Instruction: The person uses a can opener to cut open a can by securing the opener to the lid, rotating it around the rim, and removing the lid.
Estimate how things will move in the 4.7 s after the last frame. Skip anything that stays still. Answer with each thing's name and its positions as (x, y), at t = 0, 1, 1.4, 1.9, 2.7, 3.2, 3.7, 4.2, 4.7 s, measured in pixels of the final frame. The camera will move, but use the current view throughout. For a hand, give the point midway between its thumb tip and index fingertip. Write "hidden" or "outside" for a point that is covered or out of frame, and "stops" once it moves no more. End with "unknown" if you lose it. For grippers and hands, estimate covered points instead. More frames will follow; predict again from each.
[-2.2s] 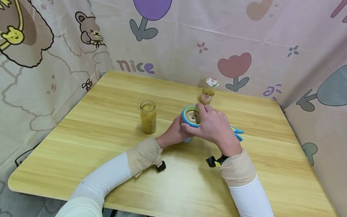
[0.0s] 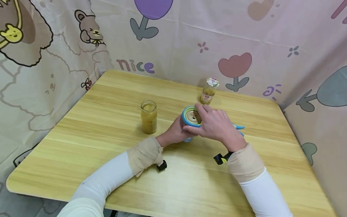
blue and yellow jar opener: (206, 121) (205, 119) (204, 118) (205, 117) (204, 117) (208, 120) (223, 138) (216, 154) (202, 156)
gold lid with white underside: (194, 117) (194, 119) (193, 119) (194, 119) (192, 120) (194, 123) (208, 142) (202, 157) (194, 155)
right hand: (188, 121) (188, 122) (188, 122) (188, 122) (188, 123) (189, 127) (203, 145) (196, 161) (187, 161)

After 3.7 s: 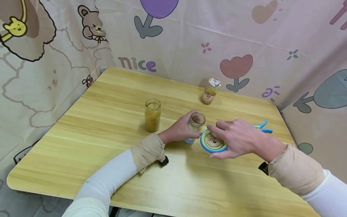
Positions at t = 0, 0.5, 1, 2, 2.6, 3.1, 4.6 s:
blue and yellow jar opener: (228, 137) (220, 152) (206, 154) (204, 154) (201, 152) (199, 150) (197, 151)
glass jar with blue label: (194, 128) (194, 128) (193, 126) (189, 125) stops
gold lid with white underside: (213, 141) (206, 156) (198, 154) (189, 152) (187, 153) (186, 150) (185, 152)
right hand: (208, 144) (200, 159) (191, 159) (186, 154) (184, 154) stops

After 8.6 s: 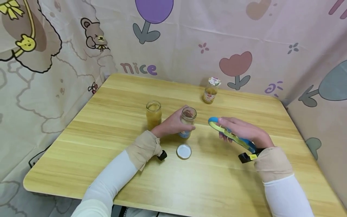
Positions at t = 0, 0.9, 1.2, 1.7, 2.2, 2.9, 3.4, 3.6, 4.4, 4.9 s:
blue and yellow jar opener: (231, 134) (257, 121) (267, 119) (275, 117) (271, 118) (272, 113) (273, 111) (276, 109) (265, 108) (257, 107)
small jar with pink label and yellow contents: (210, 92) (210, 92) (210, 92) (210, 92) (211, 92) (210, 92) (212, 95) (213, 97) (214, 105) (216, 110)
white patterned lid: (215, 81) (215, 81) (215, 81) (215, 81) (214, 81) (213, 81) (215, 84) (216, 86) (218, 94) (219, 98)
left hand: (192, 121) (228, 110) (245, 107) (220, 100) (211, 91) (210, 82) (214, 86) (215, 88) (218, 97) (220, 102)
right hand: (215, 125) (249, 104) (263, 99) (272, 97) (262, 102) (264, 98) (269, 95) (271, 92) (259, 97) (248, 98)

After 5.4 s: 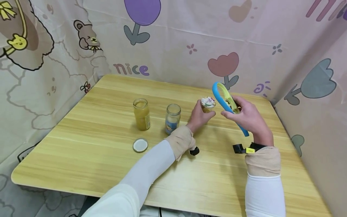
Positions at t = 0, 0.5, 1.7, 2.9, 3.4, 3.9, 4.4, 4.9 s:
blue and yellow jar opener: (229, 105) (226, 99) (221, 104) (220, 118) stops
small jar with pink label and yellow contents: (205, 113) (208, 118) (207, 125) (205, 125) stops
white patterned lid: (208, 102) (210, 107) (209, 115) stops
left hand: (208, 107) (211, 112) (210, 121) (210, 121) (210, 121) stops
right hand: (222, 103) (223, 99) (218, 108) (221, 122) stops

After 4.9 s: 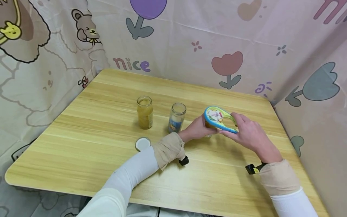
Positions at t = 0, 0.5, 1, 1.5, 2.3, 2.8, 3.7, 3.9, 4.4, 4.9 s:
blue and yellow jar opener: (224, 121) (224, 120) (224, 119) (224, 119) (224, 118) (223, 118) (224, 116) (223, 116) (224, 118) (228, 127)
white patterned lid: (215, 116) (215, 116) (214, 116) (214, 116) (214, 117) (214, 117) (214, 116) (213, 116) (213, 118) (215, 126)

